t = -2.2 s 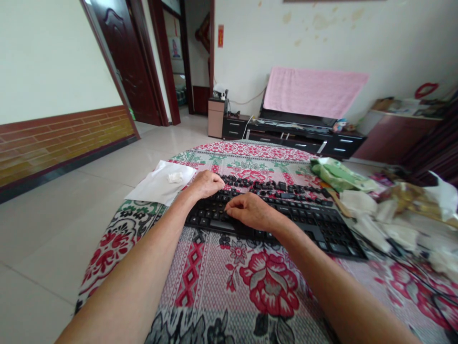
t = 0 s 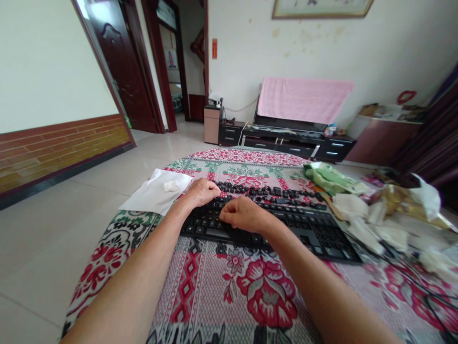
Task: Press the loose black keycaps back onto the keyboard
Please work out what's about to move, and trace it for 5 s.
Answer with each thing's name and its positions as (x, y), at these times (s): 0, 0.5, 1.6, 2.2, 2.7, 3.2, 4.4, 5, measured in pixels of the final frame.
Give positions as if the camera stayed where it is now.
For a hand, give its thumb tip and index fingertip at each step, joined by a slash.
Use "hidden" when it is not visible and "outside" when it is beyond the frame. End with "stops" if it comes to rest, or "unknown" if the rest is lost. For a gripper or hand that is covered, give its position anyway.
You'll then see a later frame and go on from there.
black keycap: hidden (247, 195) (228, 225) stops
right hand: (228, 213)/(227, 220) (251, 194)/(248, 195) (231, 224)/(234, 230) (230, 225)/(231, 231) (228, 222)/(231, 227) (230, 224)/(232, 231) stops

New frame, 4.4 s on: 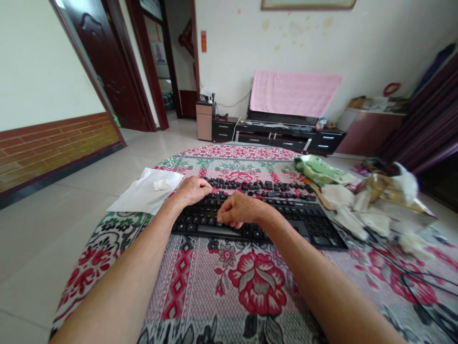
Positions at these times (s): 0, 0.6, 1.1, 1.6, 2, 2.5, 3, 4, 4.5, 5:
black keycap: hidden hidden hidden hidden hidden (243, 190) (238, 205) (182, 297) (223, 202) (225, 204)
left hand: (211, 190)/(211, 191) (213, 191)/(215, 191) (213, 220)/(214, 221) (216, 216)/(215, 217) (213, 193)/(213, 194) (213, 194)/(213, 194) (213, 194)/(213, 194) (200, 182)/(201, 184) (218, 198)/(222, 198) (224, 206)/(223, 199)
right hand: (221, 221)/(221, 224) (221, 220)/(221, 224) (222, 222)/(222, 225) (224, 214)/(223, 219) (254, 189)/(251, 188) (250, 192)/(243, 194) (244, 204)/(239, 206) (183, 313)/(177, 306) (227, 207)/(224, 202) (230, 209)/(221, 200)

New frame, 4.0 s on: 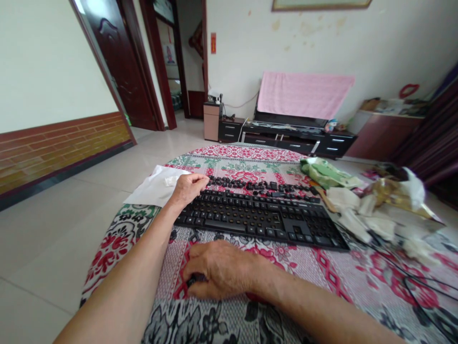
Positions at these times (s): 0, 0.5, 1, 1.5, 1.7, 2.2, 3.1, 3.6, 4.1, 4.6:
black keycap: (192, 281) (229, 199) (231, 201) (231, 204) (233, 209) (232, 219) stops
left hand: (208, 180)/(209, 182) (225, 195)/(229, 196) (230, 203)/(230, 196) (229, 208)/(233, 200) (231, 209)/(235, 204) (224, 199)/(226, 199) (221, 194)/(223, 194) (209, 180)/(210, 181) stops
right hand: (193, 294)/(187, 288) (233, 204)/(230, 199) (236, 206)/(227, 197) (237, 210)/(230, 209) (239, 213)/(233, 215) (238, 220)/(235, 221) (236, 217)/(235, 223) stops

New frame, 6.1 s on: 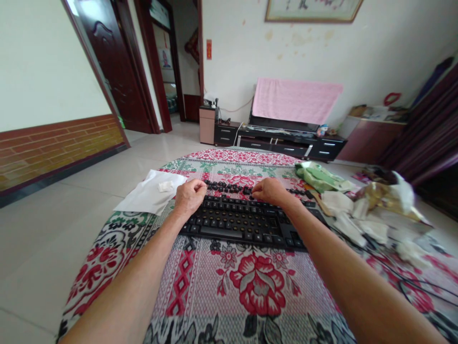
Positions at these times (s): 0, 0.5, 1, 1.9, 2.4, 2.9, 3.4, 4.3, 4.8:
black keycap: hidden (252, 196) (251, 196) (246, 189) (247, 186) (242, 190) (249, 191) (237, 202) (239, 203)
left hand: (204, 187)/(206, 188) (196, 181)/(197, 180) (191, 179)/(190, 176) (200, 183)/(202, 184) (202, 184)/(203, 185) (206, 188)/(208, 189) stops
right hand: (256, 195)/(254, 196) (256, 195)/(255, 199) (253, 196)/(253, 199) (249, 188)/(250, 191) (250, 187)/(245, 181) (247, 191)/(243, 186) (253, 192)/(251, 191) (241, 205)/(234, 200) (242, 206)/(238, 203)

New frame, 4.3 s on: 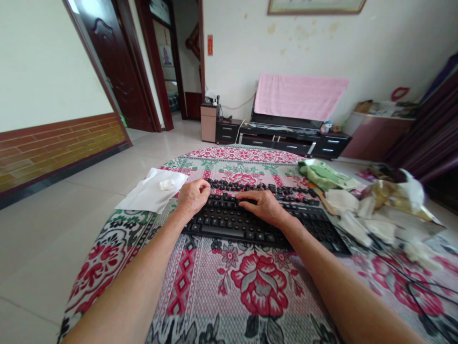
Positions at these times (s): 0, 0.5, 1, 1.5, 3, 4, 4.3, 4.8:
left hand: (207, 189)/(210, 190) (207, 189)/(210, 190) (207, 189)/(210, 189) (207, 189)/(209, 189) (208, 188)/(210, 189) (231, 202)/(230, 207) stops
right hand: (243, 203)/(235, 198) (243, 205)/(240, 201) (245, 205)/(237, 200) (246, 212)/(238, 207) (241, 211)/(240, 206) (237, 211)/(233, 201) (238, 209)/(232, 202) (236, 209)/(235, 199)

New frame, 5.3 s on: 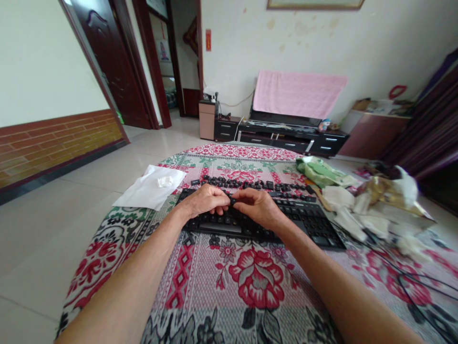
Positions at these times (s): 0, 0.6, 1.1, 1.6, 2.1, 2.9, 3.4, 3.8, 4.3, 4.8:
black keycap: (232, 202) (236, 221) (234, 221) (234, 220) (235, 220) (235, 221) hidden hidden hidden hidden
left hand: (230, 201)/(228, 208) (226, 193)/(225, 200) (227, 193)/(225, 200) (227, 192)/(226, 199) (228, 193)/(226, 200) (196, 174)/(197, 178) (194, 175)/(195, 177) (190, 176)/(192, 174) stops
right hand: (237, 205)/(233, 200) (239, 225)/(235, 221) (239, 224)/(235, 223) (239, 222)/(236, 226) (239, 220)/(237, 224) stops

